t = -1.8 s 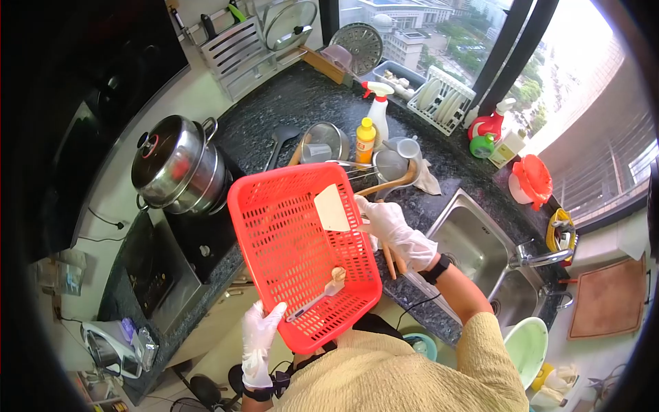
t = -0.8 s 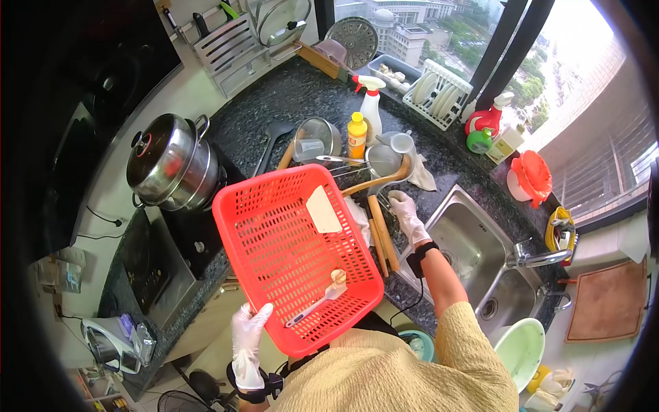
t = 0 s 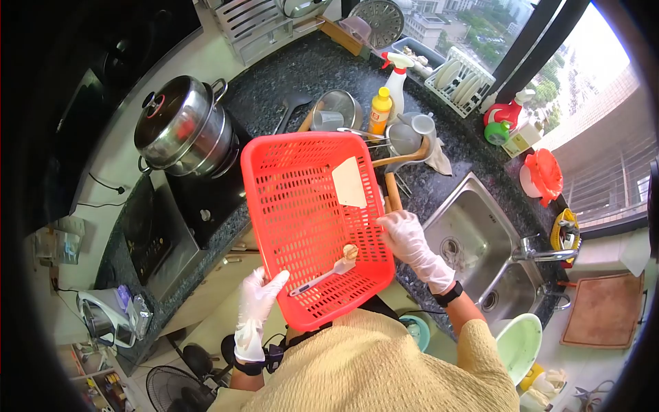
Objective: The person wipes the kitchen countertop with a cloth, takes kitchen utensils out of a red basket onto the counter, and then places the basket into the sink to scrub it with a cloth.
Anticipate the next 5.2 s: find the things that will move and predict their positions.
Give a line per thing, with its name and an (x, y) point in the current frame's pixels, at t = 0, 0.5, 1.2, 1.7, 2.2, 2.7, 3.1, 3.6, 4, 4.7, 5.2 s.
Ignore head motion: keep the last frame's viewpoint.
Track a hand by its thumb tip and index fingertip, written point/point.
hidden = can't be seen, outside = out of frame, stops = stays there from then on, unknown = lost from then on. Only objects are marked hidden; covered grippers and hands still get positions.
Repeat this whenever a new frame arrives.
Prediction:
red plastic basket: (317, 227) (317, 225) (300, 225) (294, 227) (289, 220) (295, 211) (301, 215) (298, 215) (295, 214) (313, 222) (327, 225)
white plastic dough scraper: (349, 183) (349, 183) (349, 183) (349, 183) (349, 183) (349, 183) (349, 183) (349, 183) (349, 183) (344, 167) (362, 177)
small silicone spatula: (324, 276) (324, 276) (324, 276) (324, 276) (324, 276) (324, 276) (315, 267) (445, 178) (421, 194) stops
small garlic bulb: (350, 251) (346, 248) (416, 213) (435, 133) (440, 59) hidden hidden hidden hidden hidden hidden
left hand: (285, 274)/(283, 268) (282, 270)/(282, 265) (263, 273)/(263, 268) (252, 282)/(252, 276) (261, 287)/(255, 282) (267, 264)/(265, 259) (273, 265)/(273, 264) (263, 264)/(263, 260) (261, 264)/(260, 260) (274, 269)/(272, 265) (279, 263)/(277, 260)
right hand: (384, 237)/(381, 221) (342, 264)/(352, 253) (416, 212)/(415, 213) (438, 133)/(433, 130) (446, 56)/(443, 55) (374, 231)/(367, 219) (326, 253)/(327, 251) (436, 188)/(436, 180) (420, 193)/(419, 191) (340, 170)/(329, 163) (365, 174)/(341, 164)

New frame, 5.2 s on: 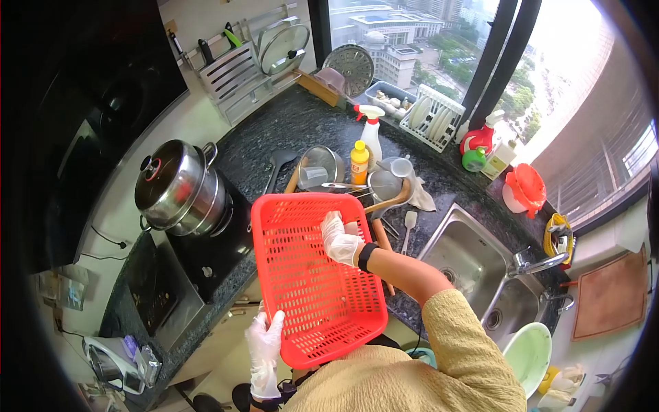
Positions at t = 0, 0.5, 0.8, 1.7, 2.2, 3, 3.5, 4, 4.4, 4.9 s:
red plastic basket: (319, 276) (290, 275) (281, 271) (436, 276) (473, 283) (459, 280) (464, 278) (473, 273) (484, 240) (473, 229)
white plastic dough scraper: (348, 228) (389, 228) (395, 223) stops
cream cleaning cloth: (421, 196) (421, 196) (421, 196) (491, 279) (503, 318) (458, 196) (438, 197) stops
left hand: (280, 313)/(279, 310) (248, 318)/(251, 319) (234, 318)/(237, 316) (390, 265)/(386, 268) (462, 250)/(452, 255) (451, 243)/(442, 243) (422, 260)/(410, 256) (448, 284)/(443, 282) (457, 250)/(454, 240) (450, 245)/(444, 233)
right hand: (352, 224)/(329, 217) (399, 218)/(402, 220) (426, 214)/(428, 220) (512, 291)/(511, 279) (520, 334)/(528, 324) (504, 203)/(502, 190) (489, 303)/(502, 298) (485, 311)/(484, 309) (484, 298)/(482, 297) (473, 279)/(469, 281)

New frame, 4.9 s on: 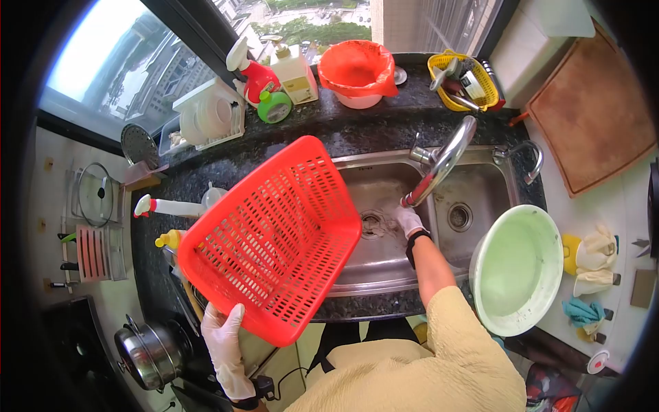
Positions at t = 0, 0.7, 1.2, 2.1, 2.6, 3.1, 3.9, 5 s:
red plastic basket: (272, 239) (350, 229) (363, 218) (365, 219) (362, 225) (362, 226) (362, 226) (362, 218)
small white scrubbing rag: (403, 209) (419, 225) (412, 234) (326, 203) (347, 220) (378, 214) (338, 242) (350, 237)
left hand: (240, 306)/(232, 292) (293, 244)/(296, 237) (318, 221)/(309, 216) (320, 254)/(304, 236) (320, 253)/(309, 241) (320, 255)/(311, 241) (320, 254)/(313, 243) (152, 190)/(140, 229)
right hand: (393, 208)/(394, 210) (432, 228)/(426, 223) (420, 237)/(416, 231) (316, 211)/(311, 200) (338, 230)/(338, 227) (370, 215)/(374, 218) (329, 261)/(327, 254) (358, 242)/(357, 234)

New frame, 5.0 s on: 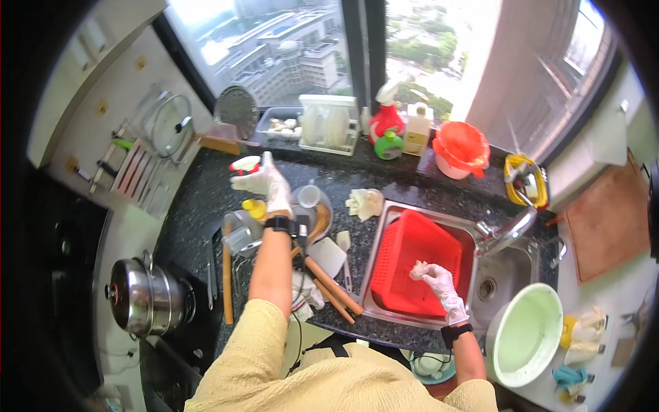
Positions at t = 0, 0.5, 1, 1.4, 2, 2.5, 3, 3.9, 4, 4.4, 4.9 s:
small white scrubbing rag: (418, 271) (425, 288) (438, 272) (421, 264) (409, 259) (412, 271) (428, 289) (446, 292) (446, 293) (449, 292) (461, 306)
white spray bottle with red trigger: (263, 180) (265, 174) (347, 252) (381, 300) (382, 296) (373, 290) (365, 330) (392, 288) (388, 286) (408, 295) (432, 297)
left hand: (268, 155)/(232, 182) (255, 155)/(244, 156) (379, 238)/(382, 224) (405, 284)/(406, 269) (408, 279)/(402, 272) (399, 268)/(392, 264) (392, 314)/(387, 311) (422, 264)/(411, 258) (417, 259)/(404, 257) (440, 266)/(426, 261) (466, 261)/(461, 258)
right hand: (423, 277)/(424, 271) (428, 294)/(429, 291) (445, 273)/(439, 270) (432, 263)/(422, 257) (413, 263)/(411, 248) (415, 273)/(414, 260) (432, 292)/(432, 279) (452, 293)/(453, 282) (451, 295)/(452, 283) (453, 294)/(454, 283) (464, 309)/(468, 298)

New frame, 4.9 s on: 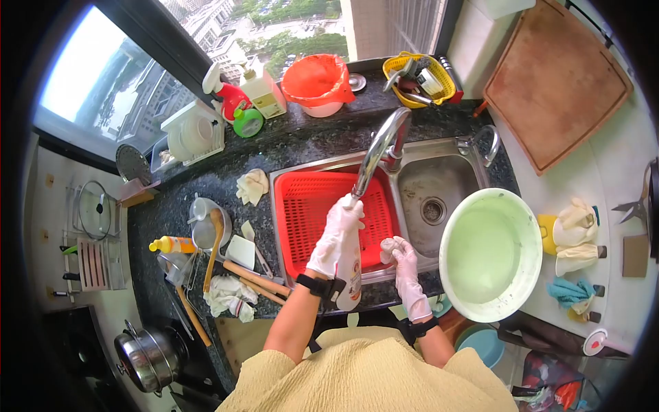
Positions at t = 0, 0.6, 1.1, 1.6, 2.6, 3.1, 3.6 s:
small white scrubbing rag: (389, 249) (398, 251) (395, 248) (386, 245) (360, 245) (336, 216) (276, 212)
white spray bottle with red trigger: (348, 252) (329, 272) (325, 282) (296, 291) (200, 169) (201, 166) (196, 167)
left hand: (360, 203)/(358, 201) (353, 253)/(350, 250) (345, 263)/(335, 261) (306, 257)/(300, 253) (182, 142)/(169, 142) (190, 148)/(174, 156) (295, 259)/(287, 243)
right hand: (393, 252)/(395, 237) (402, 253)/(405, 239) (399, 251)/(401, 236) (391, 247)/(392, 232) (364, 245)/(365, 230) (335, 213)/(340, 203) (273, 217)/(272, 213)

